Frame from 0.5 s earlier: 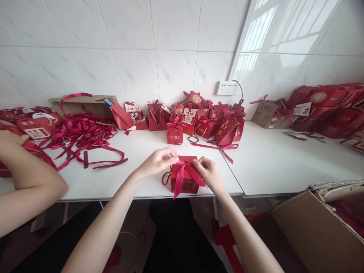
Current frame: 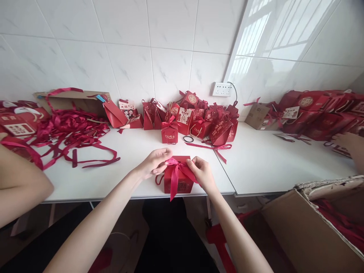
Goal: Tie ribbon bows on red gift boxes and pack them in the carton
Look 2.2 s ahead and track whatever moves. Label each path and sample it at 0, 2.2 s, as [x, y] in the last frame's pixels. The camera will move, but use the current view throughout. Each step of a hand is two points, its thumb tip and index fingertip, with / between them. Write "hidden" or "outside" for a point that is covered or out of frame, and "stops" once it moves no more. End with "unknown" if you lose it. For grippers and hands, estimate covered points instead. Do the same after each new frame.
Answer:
red gift box with ribbon and cord handles: [179, 176] outside
left hand: [174, 153]/[170, 159] [294, 203]/[293, 197]
right hand: [187, 159]/[194, 169] outside

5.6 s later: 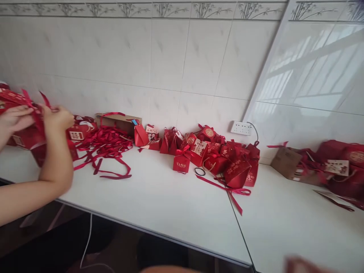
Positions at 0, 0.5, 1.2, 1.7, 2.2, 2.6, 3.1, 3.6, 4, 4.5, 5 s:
red gift box with ribbon and cord handles: [181, 162] [179, 160] [169, 205] [170, 204] [169, 209] [162, 208] [161, 210] [171, 206] [171, 210] [169, 212] [166, 212]
left hand: outside/[297, 271] [188, 161]/[177, 148] [159, 183]/[162, 170] [160, 188]/[160, 185] [157, 189]/[157, 191] [155, 157]/[154, 155] [181, 139]/[179, 123] [150, 153]/[147, 159] [167, 195]/[156, 202] [161, 196]/[152, 207] [161, 188]/[163, 189]

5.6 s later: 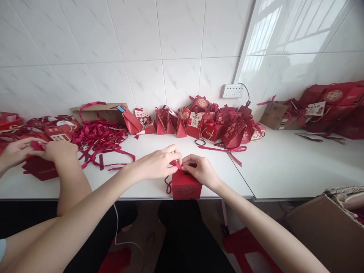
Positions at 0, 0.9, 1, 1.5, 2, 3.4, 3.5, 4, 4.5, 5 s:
left hand: [176, 164]/[181, 166] [178, 164]/[179, 167] [178, 166]/[179, 169] [182, 167]/[185, 169] [182, 164]/[188, 170] [178, 172]/[181, 169] [178, 173]/[182, 170] [176, 172]/[171, 182] [174, 173]/[170, 183] [175, 169]/[169, 180]
right hand: [183, 167]/[181, 160] [184, 166]/[189, 164] [184, 167]/[188, 165] [186, 165]/[188, 166] [190, 163]/[189, 164] [192, 171]/[205, 181] [191, 170]/[202, 179] [193, 169]/[203, 178] [199, 170]/[207, 180] [199, 169]/[206, 182]

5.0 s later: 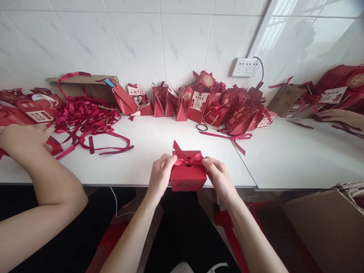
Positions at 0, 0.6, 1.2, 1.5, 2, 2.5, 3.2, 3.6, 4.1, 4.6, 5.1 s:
red gift box with ribbon and cord handles: [188, 171] [190, 170] [187, 167] [186, 161] [190, 169] stops
left hand: [175, 157]/[168, 169] [183, 166]/[172, 155] [173, 153]/[178, 151] [174, 154]/[179, 153] [181, 150]/[185, 153] [187, 158]/[187, 160] [189, 160]/[188, 161] [189, 161]/[188, 162] [189, 160]/[188, 162] [179, 149]/[172, 154] [181, 150]/[177, 155]
right hand: [202, 159]/[209, 172] [221, 157]/[211, 161] [199, 185]/[200, 181] [176, 171]/[169, 168] [190, 183]/[181, 182] [191, 185]/[184, 188] [212, 165]/[218, 181] [208, 172]/[219, 184] [214, 171]/[219, 184] [194, 151]/[198, 156] [195, 147]/[204, 159]

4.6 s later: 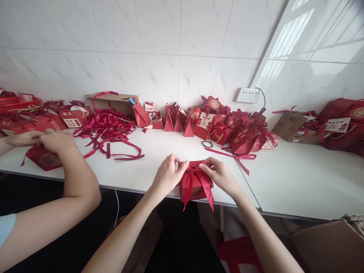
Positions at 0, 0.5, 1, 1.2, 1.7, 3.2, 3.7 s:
left hand: [186, 161]/[179, 165] [188, 162]/[184, 166] [182, 166]/[180, 176] [186, 165]/[179, 176] [181, 165]/[176, 177] [184, 163]/[175, 174] [195, 179]/[197, 179]
right hand: [199, 164]/[202, 169] [201, 160]/[208, 173] [198, 160]/[208, 173] [198, 161]/[208, 173] [201, 162]/[210, 175] [190, 213]/[189, 208] [195, 192]/[209, 163]

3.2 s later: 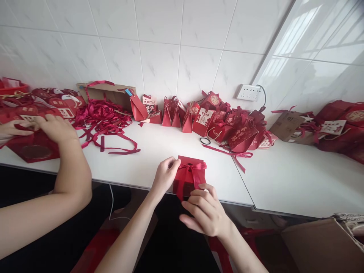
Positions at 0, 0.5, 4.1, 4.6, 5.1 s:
red and cream patterned gift box: [267, 140] [267, 140] [270, 138] [213, 162] [192, 167]
left hand: [180, 159]/[171, 169] [192, 175]/[193, 175] [227, 168]/[229, 169] [192, 163]/[186, 150] [183, 159]/[173, 168]
right hand: [184, 209]/[184, 204] [191, 188]/[206, 160] [266, 133]/[284, 132] [201, 169]/[226, 157] [204, 138]/[207, 151]

